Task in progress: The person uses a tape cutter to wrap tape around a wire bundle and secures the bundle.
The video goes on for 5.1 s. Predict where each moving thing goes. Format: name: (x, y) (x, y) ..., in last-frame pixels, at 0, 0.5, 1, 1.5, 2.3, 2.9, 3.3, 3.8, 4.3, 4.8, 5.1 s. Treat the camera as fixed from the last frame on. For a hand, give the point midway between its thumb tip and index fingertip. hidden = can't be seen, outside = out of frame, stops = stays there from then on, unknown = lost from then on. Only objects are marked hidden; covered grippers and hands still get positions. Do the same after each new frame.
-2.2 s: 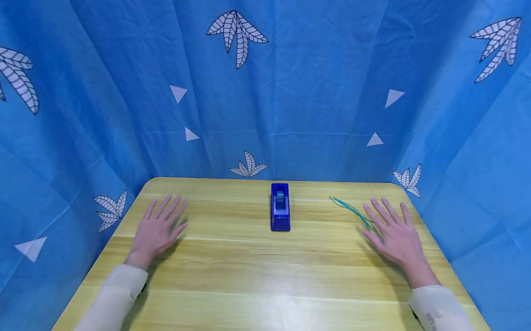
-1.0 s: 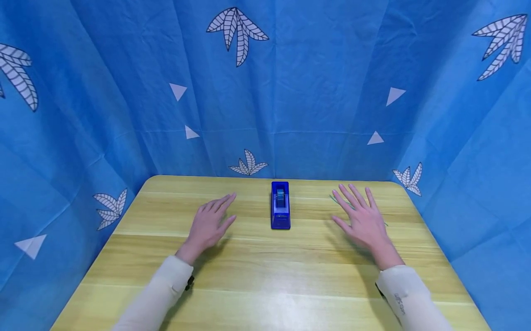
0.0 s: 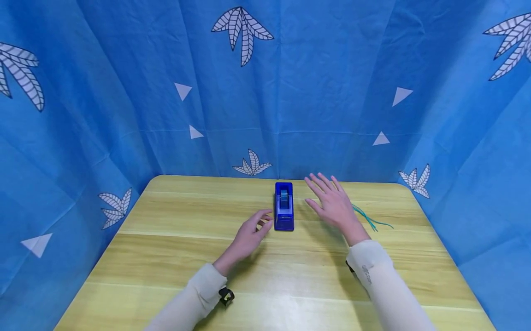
left hand: (275, 215) (283, 218) (283, 221) (279, 209) (286, 208) (287, 208) stops
right hand: (307, 189) (296, 189) (292, 190) unknown

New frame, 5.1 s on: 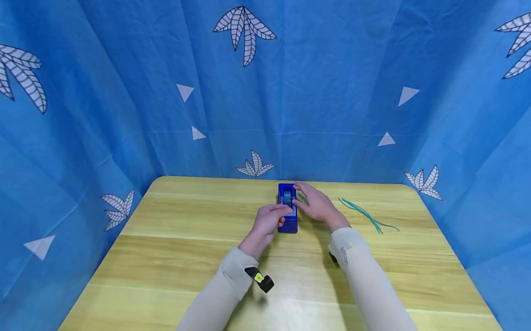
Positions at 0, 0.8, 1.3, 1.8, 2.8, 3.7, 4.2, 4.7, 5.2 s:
strip of clear tape: hidden (288, 221) (287, 232) (289, 257) (295, 287) (297, 305) stops
left hand: (292, 207) (292, 228) (294, 240) (295, 259) (299, 285) (297, 305) stops
right hand: (295, 192) (294, 191) (294, 192) (294, 192) (294, 191) (294, 191) (294, 192) (300, 193) (357, 206)

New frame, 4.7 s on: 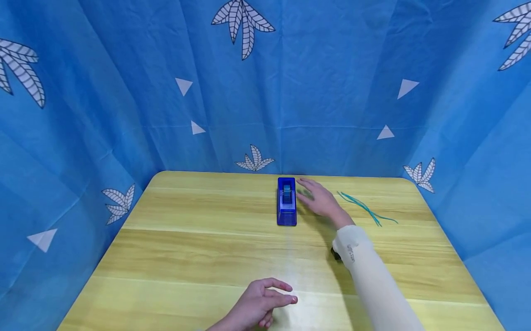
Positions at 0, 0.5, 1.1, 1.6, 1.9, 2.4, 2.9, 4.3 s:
right hand: (299, 187) (355, 199) (372, 213) (370, 213) (371, 214) (376, 217) (372, 219) (372, 219)

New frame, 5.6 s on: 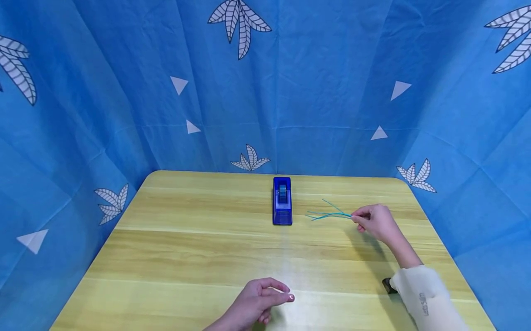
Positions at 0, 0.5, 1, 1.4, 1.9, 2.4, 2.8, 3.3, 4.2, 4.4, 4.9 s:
green wire bundle: (345, 215) (328, 229) (303, 243) (287, 254) (281, 269) (281, 276) (280, 279) (280, 287) stops
strip of clear tape: (291, 293) (292, 292) (293, 290) (291, 291) (290, 287) (287, 289) (285, 288) (283, 291) (285, 290) (285, 289) (283, 286)
left hand: (291, 294) (292, 292) (294, 290) (292, 292) (291, 294) (288, 296) (288, 297) (284, 299) (287, 296) (288, 293) (284, 287)
right hand: (352, 217) (336, 230) (311, 243) (296, 254) (291, 269) (290, 277) (289, 280) (289, 288) stops

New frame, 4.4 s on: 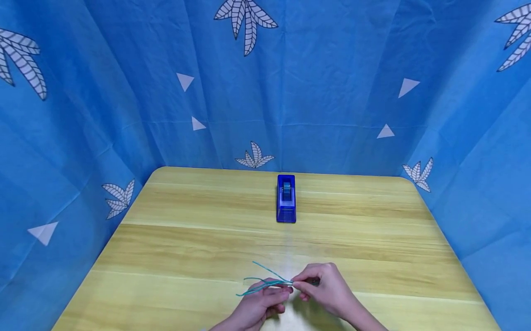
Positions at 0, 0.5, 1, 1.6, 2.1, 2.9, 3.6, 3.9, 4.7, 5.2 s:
strip of clear tape: (289, 285) (287, 282) (287, 280) stops
left hand: (292, 289) (288, 283) (288, 277) (287, 274) (286, 271) (284, 270) (273, 269) (260, 264) (278, 280) (277, 281)

